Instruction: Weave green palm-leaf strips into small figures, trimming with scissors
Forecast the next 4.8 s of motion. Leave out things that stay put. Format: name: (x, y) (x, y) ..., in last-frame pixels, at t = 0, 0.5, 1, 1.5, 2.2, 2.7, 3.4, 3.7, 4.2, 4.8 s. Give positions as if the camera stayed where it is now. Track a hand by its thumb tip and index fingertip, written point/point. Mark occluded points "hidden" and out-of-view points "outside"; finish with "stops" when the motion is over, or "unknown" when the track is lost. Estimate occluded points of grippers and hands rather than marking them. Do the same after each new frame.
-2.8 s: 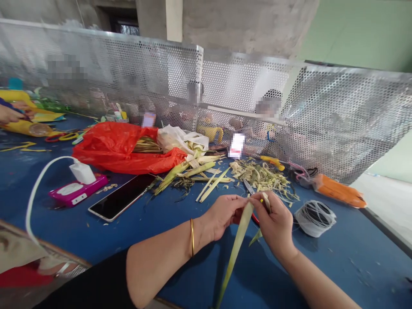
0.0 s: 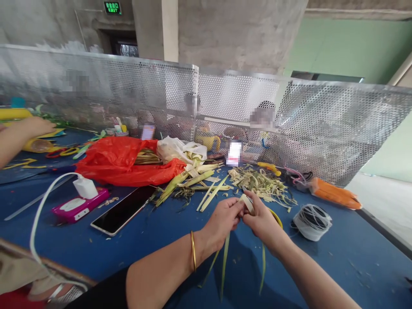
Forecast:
bunch of green palm-leaf strips: (232, 221) (234, 216) (235, 214) (229, 216) (232, 229) (207, 205) (202, 194) (219, 200) (227, 210) (230, 213)
left hand: (250, 200)/(244, 211) (252, 206)/(250, 214) (245, 200)/(239, 210) (243, 189)/(243, 197) (234, 182)/(233, 194) (201, 167)/(206, 171) (225, 196)/(221, 196) (239, 191)/(238, 197) (248, 191)/(243, 201) (236, 179)/(238, 187)
right hand: (244, 215)/(241, 192) (238, 219)/(241, 192) (234, 216)/(239, 195) (240, 206)/(242, 223) (228, 211)/(228, 228) (212, 239)/(220, 258) (237, 212)/(232, 199) (248, 204)/(243, 211) (234, 215)/(236, 232) (234, 210)/(228, 221)

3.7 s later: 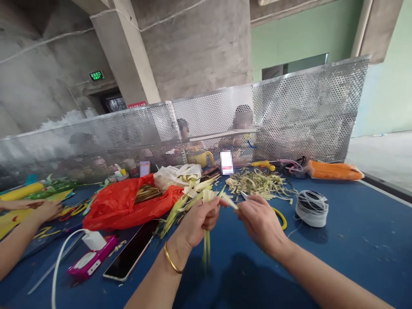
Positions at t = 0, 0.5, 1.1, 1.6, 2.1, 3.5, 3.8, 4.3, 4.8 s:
bunch of green palm-leaf strips: (209, 215) (217, 222) (219, 224) (218, 219) (236, 220) (233, 222) (202, 240) (233, 212) (231, 212)
scissors with red and yellow handles: (273, 214) (273, 214) (273, 214) (273, 214) (273, 214) (273, 214) (273, 214) (257, 213) (238, 214)
left hand: (222, 201)/(226, 207) (228, 199)/(230, 209) (216, 191)/(221, 197) (202, 193)/(207, 195) (238, 210)/(242, 211) (237, 214)/(241, 225) (238, 218)/(240, 227) (230, 212)/(235, 223) (229, 213)/(234, 225)
right hand: (236, 210)/(235, 217) (226, 225)/(233, 240) (222, 220)/(223, 232) (229, 224)/(235, 237) (241, 220)/(244, 228) (236, 209)/(241, 213) (236, 208)/(240, 215) (268, 222)/(267, 219) (270, 220)/(269, 221)

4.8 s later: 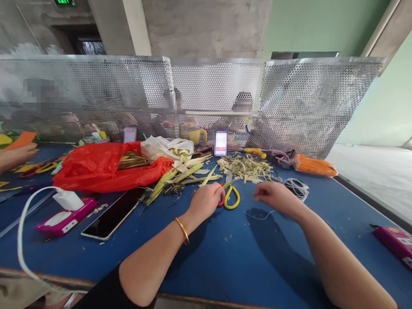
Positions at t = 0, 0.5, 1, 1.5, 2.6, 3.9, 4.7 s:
bunch of green palm-leaf strips: (222, 189) (223, 198) (215, 226) (204, 214) (196, 205) (221, 185) (211, 211)
scissors with red and yellow handles: (229, 192) (229, 192) (229, 192) (229, 192) (280, 227) (257, 218) (257, 218)
thin grey thread: (261, 218) (255, 213) (252, 214) (224, 217) (208, 204) (214, 203) (230, 205)
left hand: (220, 190)/(223, 201) (225, 199)/(228, 206) (234, 208)/(235, 215) (225, 195)/(224, 199) (215, 179)/(213, 186) (223, 186)/(225, 196) (232, 193)/(234, 201)
right hand: (256, 200)/(255, 201) (256, 212)/(257, 216) (238, 231)/(238, 240) (231, 236)/(227, 240) (265, 228)/(266, 230) (236, 195)/(234, 193) (231, 203)/(228, 201)

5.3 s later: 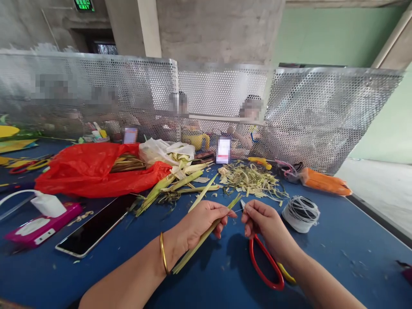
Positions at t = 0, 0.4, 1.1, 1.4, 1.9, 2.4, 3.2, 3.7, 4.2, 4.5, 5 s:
bunch of green palm-leaf strips: (206, 235) (216, 221) (224, 232) (235, 224) (244, 241) (203, 210) (207, 209) (219, 227) (206, 217) (213, 229) (226, 211)
thin grey thread: (238, 211) (245, 204) (245, 218) (241, 216) (243, 226) (227, 214) (231, 209) (243, 223) (230, 217) (242, 227) (232, 217)
left hand: (233, 210)/(236, 218) (231, 212)/(234, 222) (237, 231)/(241, 245) (236, 222)/(243, 236) (240, 237)/(244, 254) (220, 202)/(223, 209) (223, 201)/(224, 208) (237, 229)/(238, 237) (224, 209)/(227, 216) (232, 234)/(235, 243) (227, 208)/(229, 216)
right hand: (242, 206)/(245, 217) (255, 197)/(257, 208) (253, 200)/(255, 209) (243, 205)/(247, 214) (242, 205)/(248, 215) (235, 229)/(236, 237) (238, 219)/(241, 229) (244, 213)/(251, 221) (236, 225)/(237, 236) (242, 218)/(247, 228) (236, 223)/(236, 234)

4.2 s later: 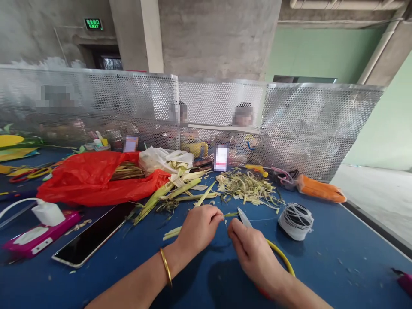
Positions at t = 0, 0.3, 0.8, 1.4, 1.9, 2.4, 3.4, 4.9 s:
bunch of green palm-leaf strips: (203, 224) (210, 236) (223, 218) (228, 219) (209, 235) (207, 222) (202, 240) (203, 278)
thin grey thread: (227, 224) (238, 234) (228, 224) (226, 225) (238, 235) (225, 222) (228, 229) (226, 228)
left hand: (221, 216)/(224, 223) (229, 241)/(232, 250) (223, 215)/(225, 224) (224, 219)/(227, 226) (232, 240)/(235, 251) (224, 214)/(227, 221) (223, 232)/(222, 242) (222, 223)/(220, 231)
right hand: (232, 232)/(233, 243) (238, 224)/(243, 235) (232, 230)/(232, 241) (231, 238)/(228, 250) (242, 219)/(244, 228) (231, 226)/(232, 236) (235, 223)/(235, 232) (230, 228)/(231, 239)

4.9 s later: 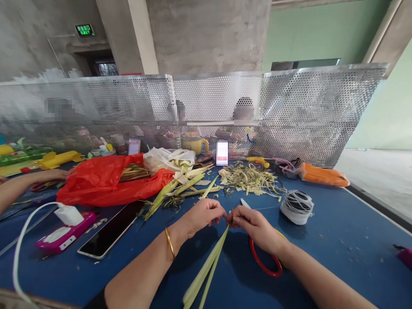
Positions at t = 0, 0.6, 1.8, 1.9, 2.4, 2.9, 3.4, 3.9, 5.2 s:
bunch of green palm-leaf strips: (210, 262) (221, 272) (207, 275) (207, 273) (205, 269) (201, 265) (207, 263) (207, 255) (211, 270)
left hand: (225, 213)/(223, 220) (233, 236)/(230, 230) (232, 224)/(227, 224) (231, 225)/(227, 224) (228, 227)/(226, 225) (222, 221)/(228, 221) (228, 220)/(230, 223) (224, 216)/(226, 222) (226, 209)/(219, 220)
right hand: (232, 217)/(234, 226) (229, 227)/(233, 234) (235, 223)/(233, 228) (234, 226)/(233, 231) (234, 224)/(222, 213) (232, 222)/(226, 218) (230, 222)/(229, 227) (235, 215)/(235, 223) (229, 218)/(234, 228)

